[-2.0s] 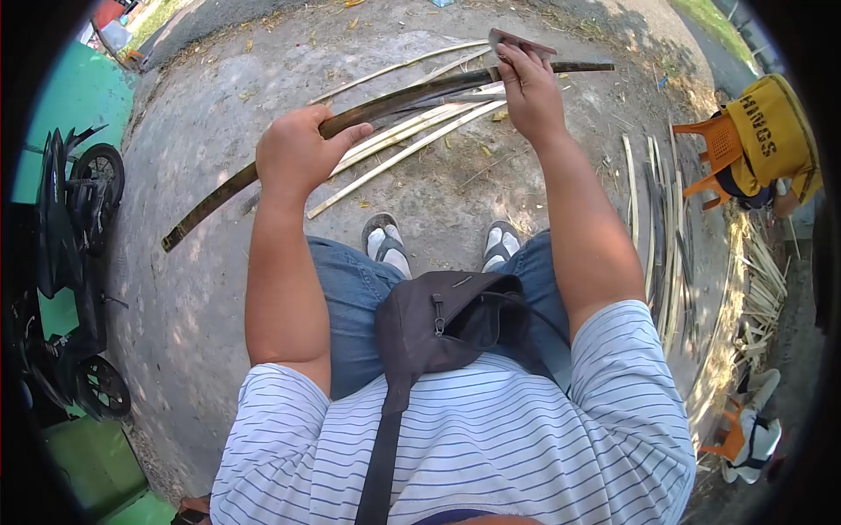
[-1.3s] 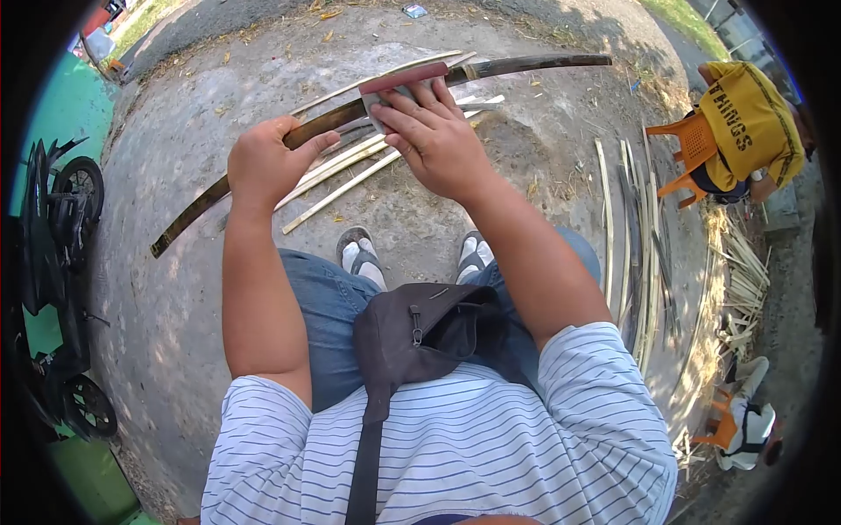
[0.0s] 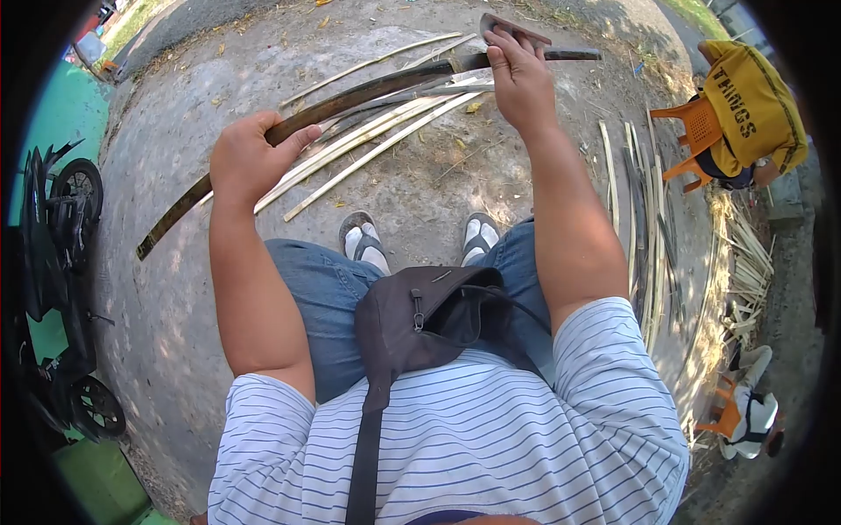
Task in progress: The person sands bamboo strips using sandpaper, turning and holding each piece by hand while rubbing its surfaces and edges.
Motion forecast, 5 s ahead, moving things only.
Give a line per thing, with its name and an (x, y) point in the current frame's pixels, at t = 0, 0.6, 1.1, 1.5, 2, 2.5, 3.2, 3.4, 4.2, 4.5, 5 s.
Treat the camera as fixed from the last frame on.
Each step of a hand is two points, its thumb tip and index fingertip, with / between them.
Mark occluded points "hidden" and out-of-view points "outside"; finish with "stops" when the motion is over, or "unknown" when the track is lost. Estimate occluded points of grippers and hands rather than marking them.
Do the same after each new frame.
bamboo strip with one dark face: (336, 105) (331, 103) (329, 100) (328, 119) (326, 106) (336, 109) (330, 90) (335, 95) (353, 99) (345, 113) (349, 113)
folded reddish-brown sandpaper: (511, 33) (385, 75) (457, 50) (528, 54) (598, 49) (415, 58) (437, 34) (457, 33) (448, 32) (385, 75) (390, 74)
left hand: (320, 128)/(279, 141) (320, 127)/(282, 133) (294, 133)/(261, 139) (290, 147)/(260, 149) (282, 140)/(255, 145) (299, 140)/(266, 144) (320, 131)/(286, 147) (320, 126)/(286, 146) (333, 123)/(308, 141) (349, 144)/(316, 146) (350, 166)/(323, 150)
right hand: (474, 51)/(473, 36) (370, 130)/(361, 102) (435, 87)/(430, 63) (510, 59)/(510, 54) (584, 47)/(583, 40) (400, 94)/(401, 73) (411, 73)/(408, 46) (427, 69)/(427, 42) (421, 66)/(417, 42) (369, 124)/(358, 100) (374, 121)/(364, 95)

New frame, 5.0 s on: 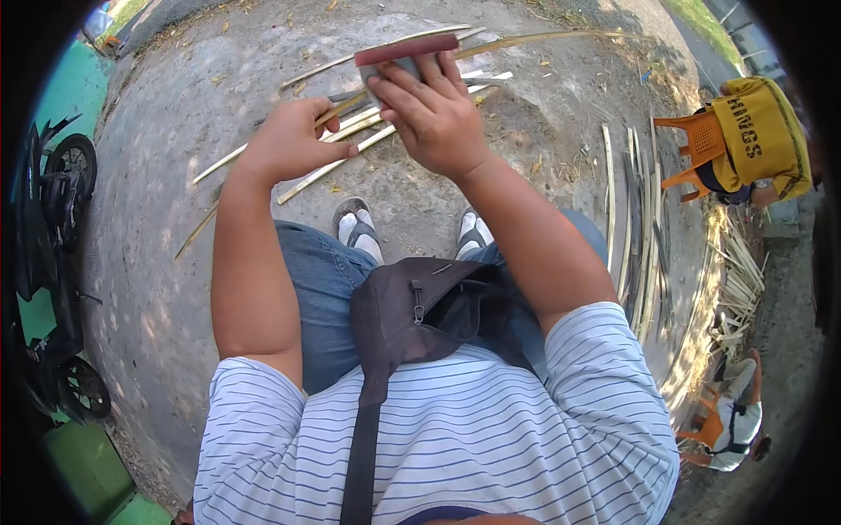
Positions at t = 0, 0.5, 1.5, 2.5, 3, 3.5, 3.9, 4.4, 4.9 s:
bamboo strip with one dark face: (357, 96) (370, 86) (350, 64) (371, 62) (368, 63) (365, 65) (369, 69) (377, 81) (373, 79)
folded reddish-brown sandpaper: (405, 59) (427, 43) (542, 53) (477, 69) (489, 73) (487, 74) (488, 65) (492, 63) (490, 70)
left hand: (354, 151)/(327, 132) (357, 129)/(335, 133) (323, 100)/(299, 123) (326, 107)/(304, 112) (332, 100)/(299, 98) (330, 102)/(300, 98) (332, 110)/(304, 112) (329, 120)/(310, 132) (322, 112)/(310, 127)
right hand: (384, 106)/(376, 78) (402, 91)/(398, 63) (580, 43)/(559, 39) (494, 35)/(479, 25) (506, 28)/(489, 44) (500, 34)/(488, 43) (506, 39)/(487, 25) (519, 33)/(482, 33) (512, 29)/(482, 46)

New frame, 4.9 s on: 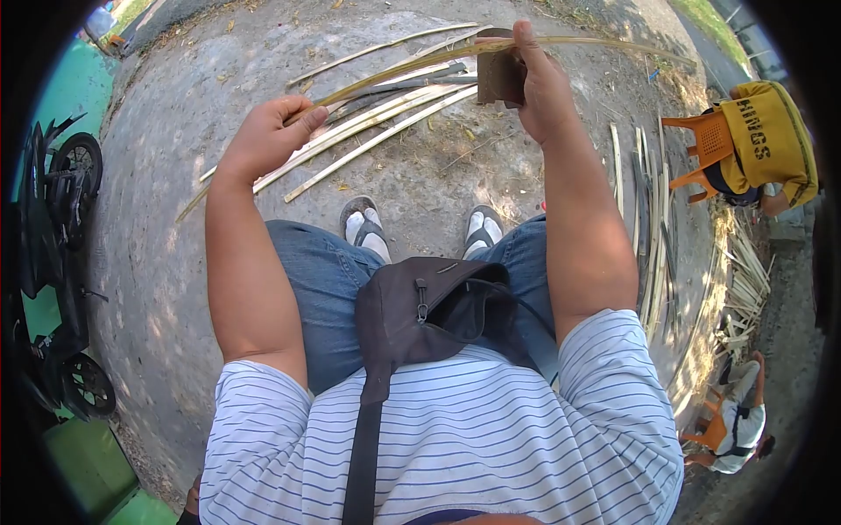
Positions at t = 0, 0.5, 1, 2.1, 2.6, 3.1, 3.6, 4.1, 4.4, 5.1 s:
bamboo strip with one dark face: (378, 77) (387, 80) (386, 113) (271, 94) (283, 89) (315, 95) (328, 99) (312, 111) (305, 118) (312, 112)
folded reddish-brown sandpaper: (498, 68) (495, 79) (441, 125) (522, 62) (534, 65) (523, 58) (501, 46) (453, 49) (403, 72) (418, 64)
left hand: (327, 111)/(315, 126) (330, 115)/(317, 128) (392, 132)/(372, 112) (283, 90)/(279, 108) (294, 91)/(286, 106) (329, 98)/(315, 112) (345, 105)/(332, 107) (356, 104)/(338, 107) (355, 103)/(338, 106) (346, 104)/(331, 104)
right hand: (520, 26)/(489, 43) (512, 23)/(493, 54) (445, 65)/(431, 98) (531, 51)/(564, 24) (532, 60)/(558, 34) (519, 75)/(521, 38) (503, 71)/(493, 43) (458, 79)/(433, 58) (426, 100)/(394, 81) (435, 93)/(406, 74)

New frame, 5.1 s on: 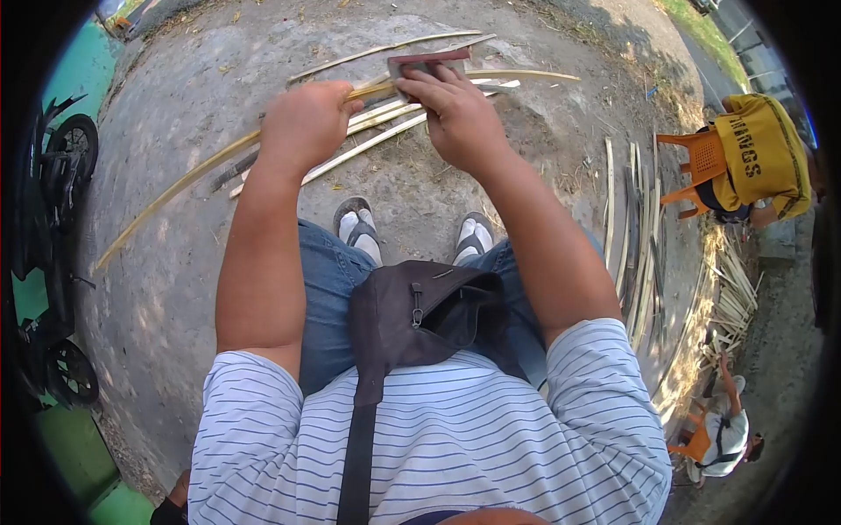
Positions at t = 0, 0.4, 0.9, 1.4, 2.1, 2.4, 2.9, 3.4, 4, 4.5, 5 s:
bamboo strip with one dark face: (318, 108) (309, 105) (301, 119) (319, 115) (303, 114) (296, 112) (307, 106) (305, 97) (299, 103) (302, 105) (306, 105)
folded reddish-brown sandpaper: (426, 68) (481, 60) (404, 86) (400, 79) (439, 74) (526, 69) (488, 63) (575, 80) (563, 60) (555, 69) (546, 72)
left hand: (352, 103)/(337, 101) (345, 104)/(330, 103) (351, 111)/(334, 110) (358, 111)/(341, 112) (341, 109)/(323, 112) (327, 110)/(309, 113) (333, 108)/(315, 111) (303, 110)/(294, 112) (299, 113)/(293, 115) (305, 115)/(296, 120) (311, 116)/(300, 120)
right hand: (440, 98)/(414, 77) (481, 85)/(465, 67) (415, 121)/(379, 103) (416, 113)/(385, 95) (441, 102)/(420, 81) (504, 82)/(494, 65) (482, 87)/(468, 67) (588, 72)/(582, 63) (594, 63)/(582, 44) (580, 58)/(572, 41) (569, 67)/(573, 42)

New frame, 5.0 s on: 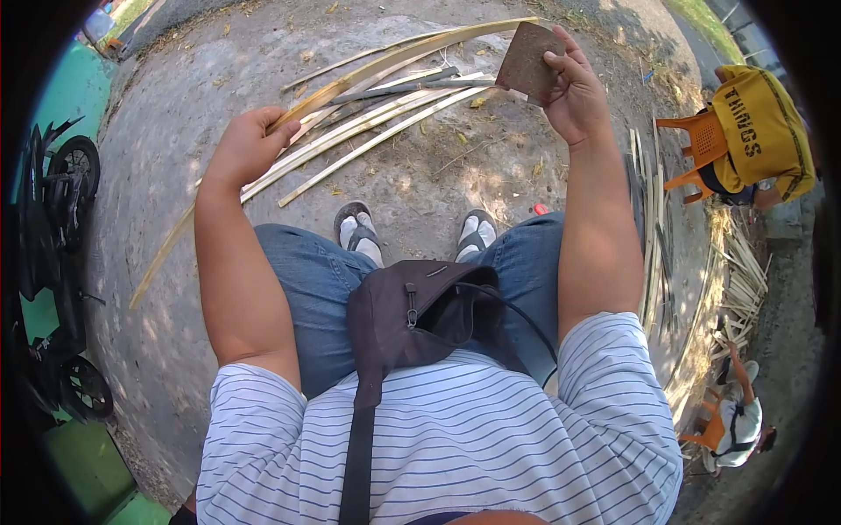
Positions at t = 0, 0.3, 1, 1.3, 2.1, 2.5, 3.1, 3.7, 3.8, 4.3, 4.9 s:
bamboo strip with one dark face: (292, 115) (291, 117) (299, 115) (301, 115) (307, 113) (309, 110) (306, 123) (296, 129) (308, 125) (295, 125) (298, 124)
folded reddish-brown sandpaper: (530, 62) (530, 61) (527, 62) (527, 62) (544, 59) (572, 50) (469, 57) (502, 47) (477, 43) (459, 51) (405, 66)
left hand: (297, 126)/(288, 131) (301, 122)/(292, 128) (302, 125)/(295, 131) (304, 126)/(299, 127) (311, 123)/(306, 124) (310, 120)/(304, 125) (339, 120)/(325, 118) (324, 126)/(314, 128) (329, 120)/(318, 126) (332, 117)/(315, 121) (338, 112)/(323, 114)
right hand: (551, 54)/(555, 28) (554, 51)/(550, 28) (554, 52)/(551, 29) (555, 41)/(554, 29) (575, 50)/(570, 31) (571, 45)/(576, 33) (469, 75)/(463, 57) (478, 67)/(475, 51) (463, 68)/(458, 49) (446, 75)/(442, 61) (393, 99)/(389, 79)

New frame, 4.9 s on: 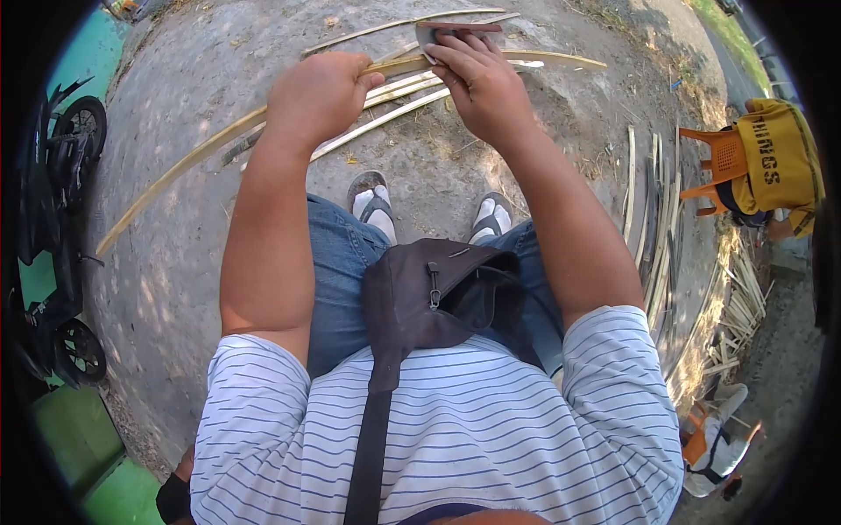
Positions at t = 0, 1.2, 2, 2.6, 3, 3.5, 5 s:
bamboo strip with one dark face: (328, 84) (343, 74) (325, 92) (350, 86) (352, 81) (343, 72) (349, 61)
folded reddish-brown sandpaper: (453, 37) (450, 29) (601, 55) (625, 49) (623, 45) (610, 40) (524, 63)
left hand: (374, 76)/(356, 77) (369, 71)/(356, 72) (363, 95)/(352, 90) (360, 94)/(346, 93) (357, 87)/(346, 87) (349, 75)/(337, 77) (382, 72)/(363, 43)
right hand: (436, 69)/(434, 48) (438, 63)/(434, 43) (626, 46)/(608, 38) (666, 54)/(645, 41) (651, 45)/(645, 37) (634, 48)/(633, 30) (540, 35)/(522, 39)

